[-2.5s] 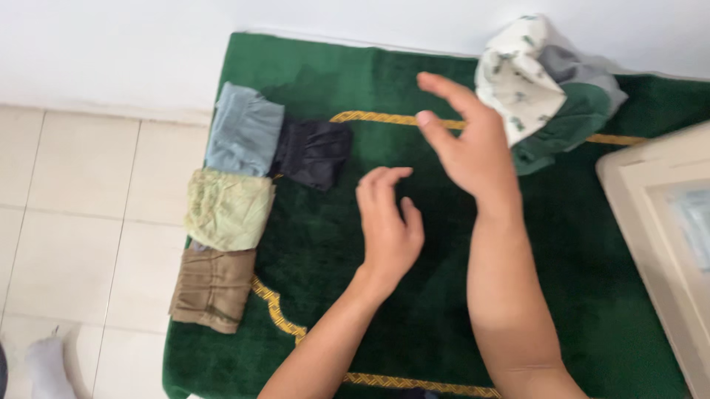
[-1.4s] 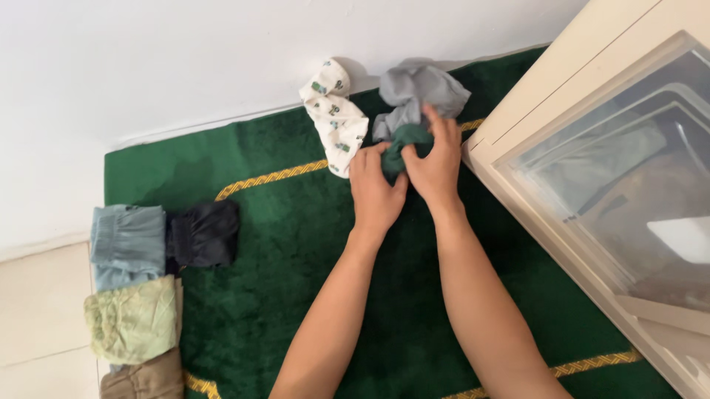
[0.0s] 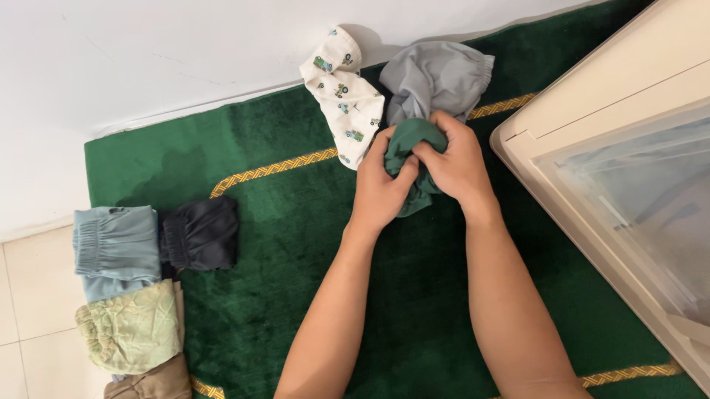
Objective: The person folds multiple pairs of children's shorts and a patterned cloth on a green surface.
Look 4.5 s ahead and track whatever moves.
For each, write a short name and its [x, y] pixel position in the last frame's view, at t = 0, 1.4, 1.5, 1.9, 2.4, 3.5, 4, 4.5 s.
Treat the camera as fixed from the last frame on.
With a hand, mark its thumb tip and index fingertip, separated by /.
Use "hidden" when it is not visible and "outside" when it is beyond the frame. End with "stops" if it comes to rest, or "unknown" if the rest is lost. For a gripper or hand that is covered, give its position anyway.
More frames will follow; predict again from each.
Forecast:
green children's shorts: [415, 155] [407, 159] [405, 140] [402, 158] [401, 167] [369, 261] [369, 332] [381, 324]
left hand: [415, 157]/[408, 127] [377, 160]/[377, 129] [341, 142]/[365, 130] [367, 150]/[368, 126] [409, 171]/[379, 117] [331, 221]/[324, 191] [315, 293]/[308, 266] [325, 322]/[306, 287]
right hand: [415, 143]/[425, 138] [456, 137]/[466, 70] [455, 139]/[475, 66] [451, 130]/[450, 79] [409, 161]/[399, 123] [388, 221]/[368, 171] [418, 305]/[401, 231] [432, 274]/[410, 243]

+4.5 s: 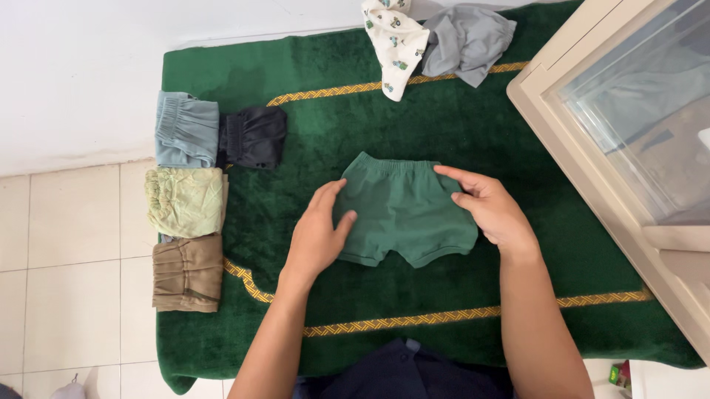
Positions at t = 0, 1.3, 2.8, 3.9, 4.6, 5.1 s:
green children's shorts: [404, 211] [390, 217] [399, 234] [400, 235] [401, 231] [405, 202]
left hand: [351, 215]/[342, 181] [406, 277]/[409, 254] [386, 204]/[387, 199] [387, 209]/[392, 192] [377, 195]/[369, 174] [360, 186]/[368, 169]
right hand: [449, 197]/[434, 169] [443, 243]/[444, 185] [411, 213]/[409, 203] [410, 208]/[408, 195] [432, 227]/[436, 198] [460, 188]/[448, 180]

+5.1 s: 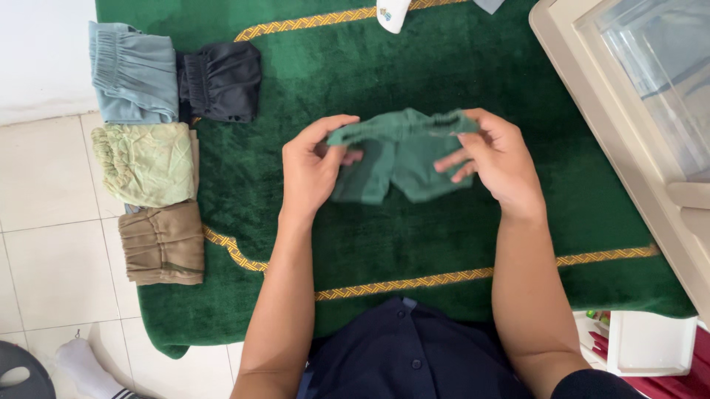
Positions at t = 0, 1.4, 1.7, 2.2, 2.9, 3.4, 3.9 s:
green children's shorts: [399, 155] [388, 109] [388, 115] [400, 139] [401, 141] [404, 141] [407, 151]
left hand: [346, 138]/[355, 118] [356, 156]/[368, 151] [364, 163]/[373, 163] [393, 232]/[423, 204] [348, 136]/[338, 107] [348, 137]/[345, 110] [361, 144]/[344, 144]
right hand: [463, 136]/[450, 126] [456, 135]/[467, 87] [444, 136]/[451, 121] [459, 131]/[472, 94] [438, 171]/[442, 104] [425, 154]/[482, 74] [455, 136]/[494, 76]

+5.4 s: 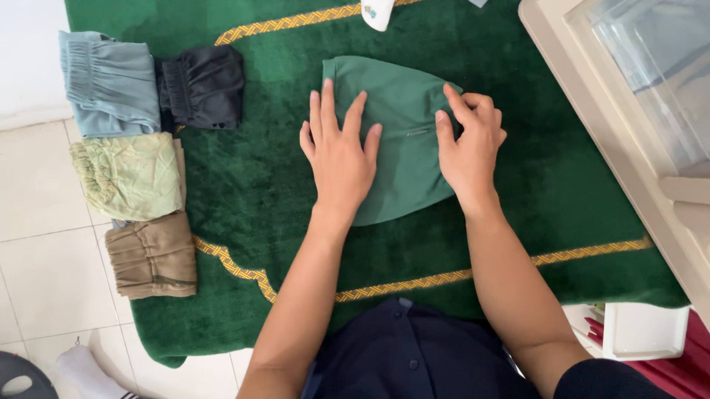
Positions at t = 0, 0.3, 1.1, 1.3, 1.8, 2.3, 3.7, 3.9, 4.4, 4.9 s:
green children's shorts: [397, 140] [396, 141] [388, 141] [386, 141] [388, 142] [390, 143] [393, 144] [393, 146] [395, 151] [394, 164]
left hand: [375, 130]/[362, 96] [377, 131]/[359, 93] [359, 123]/[344, 83] [365, 123]/[356, 87] [372, 126]/[359, 88] [376, 130]/[360, 89] [335, 124]/[336, 82] [335, 124]/[334, 78] [338, 111]/[332, 87] [323, 133]/[341, 127]
right hand: [438, 118]/[445, 89] [430, 128]/[445, 93] [399, 141]/[416, 104] [388, 150]/[388, 115] [376, 166]/[385, 115] [385, 199]/[405, 118] [448, 116]/[454, 82] [445, 119]/[454, 82] [444, 114]/[445, 100] [450, 125]/[443, 119]

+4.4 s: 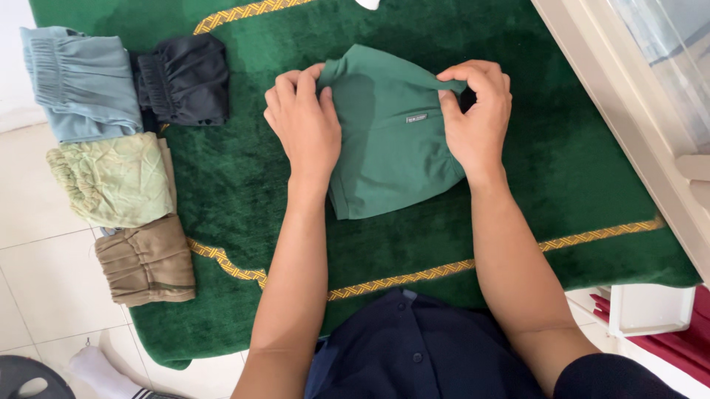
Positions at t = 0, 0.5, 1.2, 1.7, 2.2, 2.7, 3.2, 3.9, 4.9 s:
green children's shorts: [392, 133] [391, 148] stops
left hand: [327, 93]/[319, 65] [313, 118]/[331, 111] [342, 119]/[338, 110] [349, 116]/[343, 91] [368, 119]/[366, 106] [370, 120]/[376, 108] [355, 120]/[369, 107] [381, 129]/[386, 89] [381, 144]/[391, 102]
right hand: [443, 90]/[444, 75] [449, 102]/[442, 96] [446, 112]/[436, 101] [430, 114]/[431, 80] [451, 100]/[447, 87] [413, 111]/[405, 87] [395, 147]/[403, 96] [398, 132]/[401, 90] [407, 137]/[399, 115]

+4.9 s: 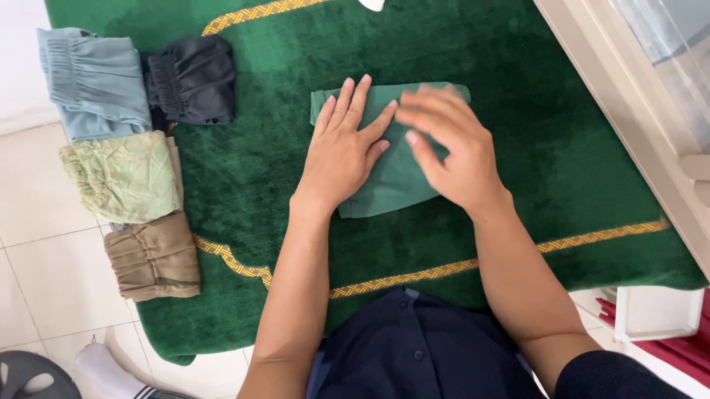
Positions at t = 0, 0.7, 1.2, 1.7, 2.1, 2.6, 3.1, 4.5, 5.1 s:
green children's shorts: [394, 147] [394, 141] [393, 127] [392, 129] [390, 125] [389, 123] [389, 123] [386, 123] [384, 126]
left hand: [387, 144]/[397, 103] [383, 145]/[402, 115] [386, 189]/[383, 145] [353, 141]/[348, 130] [348, 119]/[338, 108] [342, 113]/[336, 104] [337, 108]/[333, 100] [338, 107]/[329, 93] [339, 133]/[326, 119]
right hand: [412, 136]/[404, 115] [392, 202]/[389, 196] [385, 162]/[387, 147] [442, 144]/[445, 127] [433, 115]/[448, 99] [431, 117]/[443, 110] [432, 113]/[442, 108] [434, 103]/[439, 98] [433, 103]/[438, 97]

